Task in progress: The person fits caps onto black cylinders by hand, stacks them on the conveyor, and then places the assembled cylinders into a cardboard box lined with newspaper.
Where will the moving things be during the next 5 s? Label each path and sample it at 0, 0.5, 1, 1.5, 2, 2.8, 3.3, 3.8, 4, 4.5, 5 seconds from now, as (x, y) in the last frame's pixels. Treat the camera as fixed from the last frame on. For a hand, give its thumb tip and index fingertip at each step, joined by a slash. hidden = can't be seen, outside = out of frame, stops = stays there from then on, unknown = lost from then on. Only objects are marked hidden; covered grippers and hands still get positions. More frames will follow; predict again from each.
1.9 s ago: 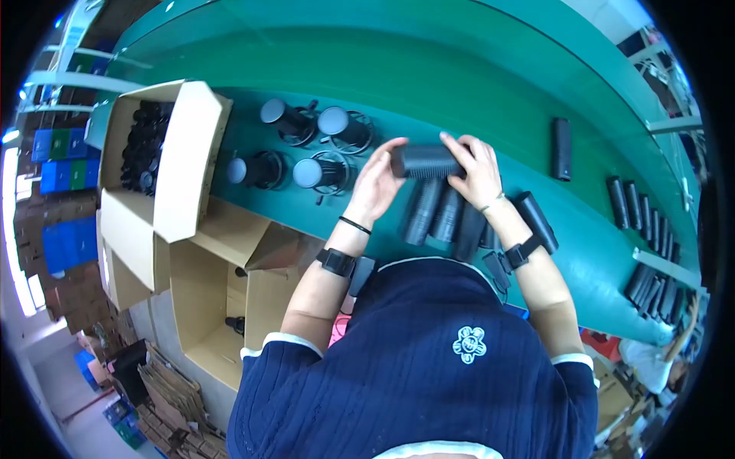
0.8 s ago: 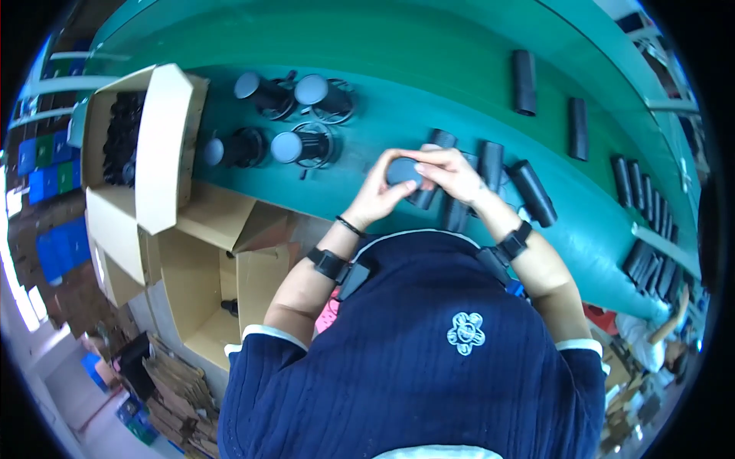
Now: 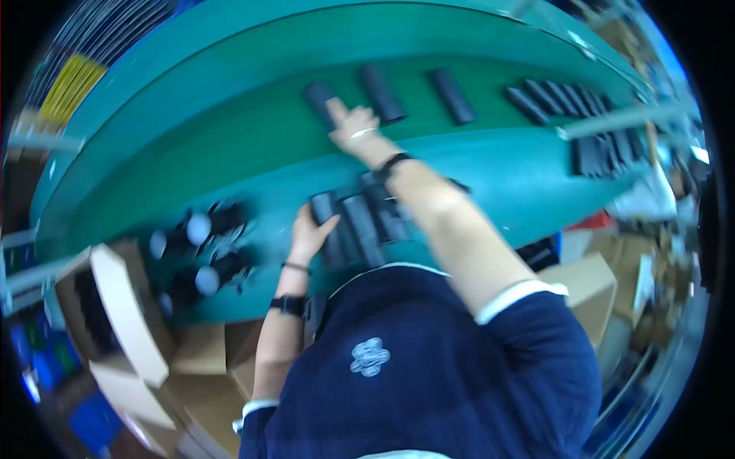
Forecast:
black cylinder: (325, 106) (387, 105) stops
black cylinder: (328, 227) (318, 242) (298, 237) (296, 235) (293, 120) (314, 120) (314, 120) (314, 120) (314, 120) (328, 111) (339, 115)
black cylinder: (363, 229) (363, 229) (363, 229) (363, 229) (363, 229) (344, 236) (313, 233) (302, 224) (278, 137) (297, 110) (297, 110)
black cylinder: (385, 208) (385, 208) (385, 208) (385, 208) (385, 208) (385, 208) (385, 208) (385, 208) (376, 209) (353, 213) (331, 217)
left hand: (331, 220)/(306, 204) (335, 253)/(318, 222) (304, 241)/(290, 226) (259, 236)/(273, 216) (315, 212)/(319, 207) (360, 251)/(349, 217) (305, 215)/(314, 205) (271, 209)/(282, 194) (277, 212)/(284, 201) (292, 221)/(297, 217) (325, 206)/(313, 188)
right hand: (339, 131)/(337, 101) (330, 230)/(312, 222) (314, 232)/(302, 223) (320, 256)/(295, 217) (301, 144)/(311, 108) (354, 223)/(337, 212) (330, 210)/(320, 204) (327, 246)/(308, 199) (289, 167)/(301, 126) (326, 153)/(331, 126) (338, 227)/(323, 177)

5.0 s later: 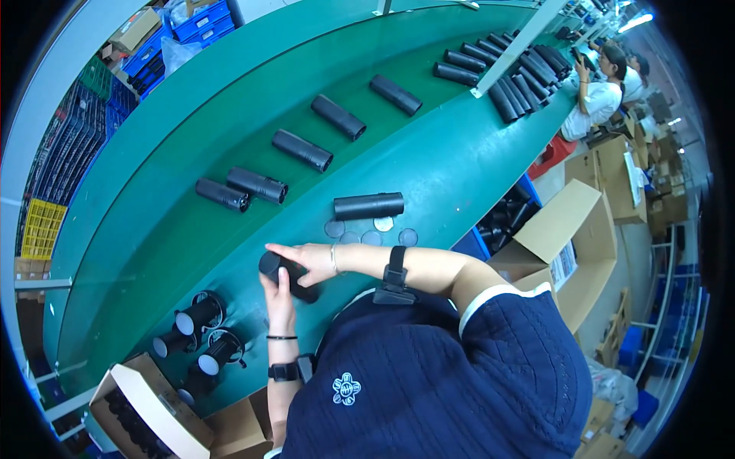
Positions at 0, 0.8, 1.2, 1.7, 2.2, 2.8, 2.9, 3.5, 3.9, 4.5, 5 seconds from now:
black cylinder: (287, 277) (270, 295) (254, 302) (249, 287) (265, 290) (270, 290) (270, 290) (213, 231) (210, 206) stops
black cylinder: (369, 205) (369, 205) (369, 205) (369, 205) (369, 205) (369, 205) (369, 205) (369, 205) (342, 223) (295, 255) (283, 285)
left hand: (282, 269)/(268, 257) (281, 291)/(272, 276) (226, 310)/(246, 290) (223, 291)/(236, 269) (261, 277)/(263, 262) (288, 278)/(266, 265) (286, 279)/(267, 265) (240, 295)/(242, 284) (255, 298)/(260, 289) (300, 273)/(278, 254) (296, 294)/(268, 276)
right hand: (301, 282)/(268, 245) (284, 280)/(269, 274) (300, 297)/(268, 273) (286, 288)/(261, 263) (263, 265)/(254, 264) (272, 267)/(261, 262) (273, 268)/(262, 262) (238, 248)/(225, 216) (263, 210)/(253, 190) (312, 273)/(288, 245) (276, 272)/(266, 273)

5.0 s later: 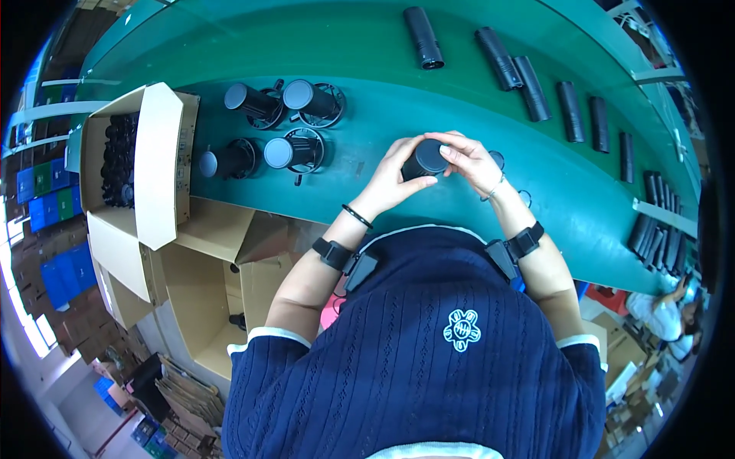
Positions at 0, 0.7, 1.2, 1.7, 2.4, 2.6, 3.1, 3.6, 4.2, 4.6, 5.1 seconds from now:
black cylinder: (531, 88) (531, 88) (531, 88) (531, 88) (529, 73) (507, 61) (506, 68) stops
black cylinder: (498, 59) (498, 59) (490, 55) (446, 46) (464, 47) stops
black cylinder: (423, 38) (423, 38) (423, 38) (423, 38) (400, 32) (410, 28) stops
black cylinder: (425, 161) (402, 142) (362, 32) (334, 29) stops
left hand: (434, 182)/(425, 140) (417, 170)/(400, 136) (377, 57)/(345, 40) (383, 43)/(363, 23) (402, 59)/(385, 26) (415, 73)/(405, 44) (379, 196)/(382, 186) (403, 207)/(407, 196) (511, 198)/(513, 196) (570, 199)/(569, 199) (623, 231)/(620, 232)
right hand: (443, 149)/(428, 137) (416, 129)/(411, 105) (491, 87)/(501, 52) (439, 74)/(456, 52) (508, 102)/(526, 78) (485, 87)/(505, 70) (478, 208)/(501, 187) (482, 197)/(514, 172) (540, 268)/(549, 254) (592, 307)/(600, 292) (640, 253)/(648, 250)

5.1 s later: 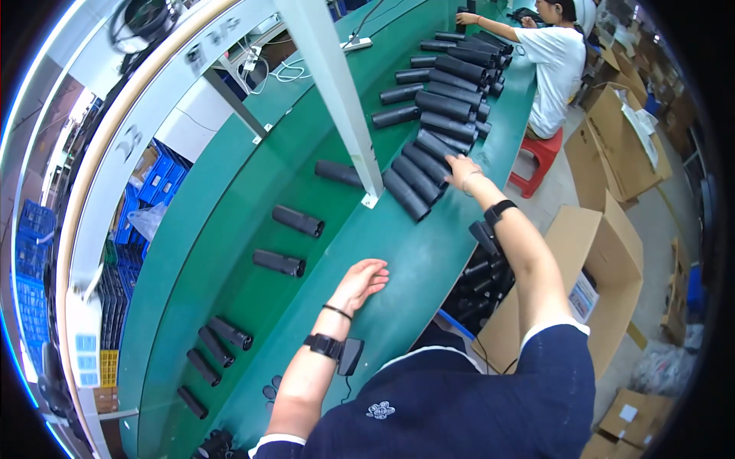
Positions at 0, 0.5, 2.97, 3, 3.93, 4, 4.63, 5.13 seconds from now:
black perforated cylinder: (405, 195) (408, 195) (451, 134) stops
black perforated cylinder: hidden hidden (461, 76) (461, 76) (478, 83) (477, 83) (472, 76) (472, 76)
left hand: (379, 264)/(384, 263) (417, 207)/(399, 206) (427, 69)/(440, 82) (428, 70)/(442, 83) (450, 65)/(454, 71) (446, 64)/(445, 69) (431, 71)/(441, 83) (435, 78)/(442, 92)
right hand: (450, 182)/(451, 161) (457, 159)/(460, 137) (507, 109)/(501, 103) (508, 109)/(502, 103) (507, 112)/(507, 106) (512, 114)/(509, 108) (518, 117)/(507, 112) (513, 123)/(502, 116)

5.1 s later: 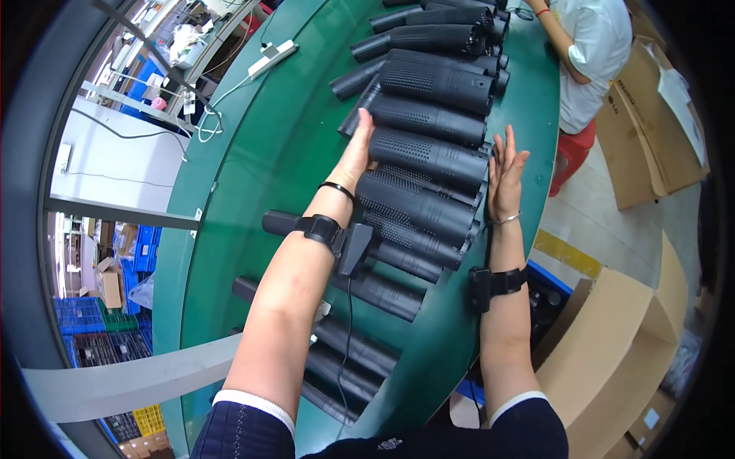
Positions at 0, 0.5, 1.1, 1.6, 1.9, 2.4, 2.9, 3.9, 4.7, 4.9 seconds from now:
black perforated cylinder: (330, 404) (324, 407) (320, 409) (340, 388) (326, 396) (348, 379) (359, 313) (364, 314) (370, 315) (369, 319)
black perforated cylinder: (342, 374) (342, 374) (342, 374) (342, 374) (339, 379) (359, 370) (379, 299) (363, 329) stops
black perforated cylinder: (356, 345) (356, 345) (356, 345) (376, 307) (367, 325) (406, 299) (409, 247) (391, 270) (380, 287) hidden
black perforated cylinder: (436, 85) (436, 85) (436, 85) (436, 85) (436, 85) (436, 85) (436, 85) (436, 85) (375, 200) (368, 309)
left hand: (363, 105)/(390, 117) (302, 138)/(325, 130) (317, 398)/(289, 397) (352, 383)/(334, 374) (326, 395)/(328, 376) (354, 383)/(356, 346) (372, 304)/(356, 305) (368, 329)/(349, 320) (365, 335)/(354, 321) (360, 334)/(351, 321)
right hand: (530, 155)/(508, 130) (522, 148)/(506, 132) (384, 335)/(375, 316) (371, 361)/(363, 332) (355, 377)/(361, 337) (389, 387)/(392, 311) (412, 262)/(403, 212) (427, 297)/(422, 261) (441, 250)/(431, 203) (417, 346)/(405, 315)

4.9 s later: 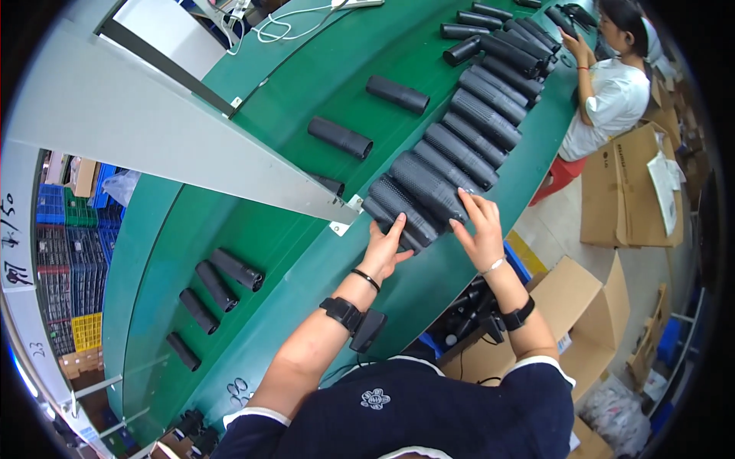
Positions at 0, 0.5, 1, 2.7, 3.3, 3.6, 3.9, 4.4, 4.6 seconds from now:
black perforated cylinder: hidden hidden hidden (495, 69) (495, 69) (498, 72) (509, 75) stops
left hand: (406, 214)/(381, 215) (402, 215)/(384, 215) (385, 247)/(374, 235) (478, 61)/(484, 67) (454, 30)/(444, 48) (469, 43)/(471, 57) (474, 53)/(474, 63) (480, 55)/(476, 56) (477, 53)/(476, 57)
right hand: (458, 222)/(464, 190) (469, 194)/(470, 164) (529, 92)/(545, 87) (537, 139)/(535, 138) (526, 106)/(522, 106) (535, 108)/(525, 103) (531, 106)/(522, 98) (531, 112)/(545, 106) (532, 114)/(543, 110)

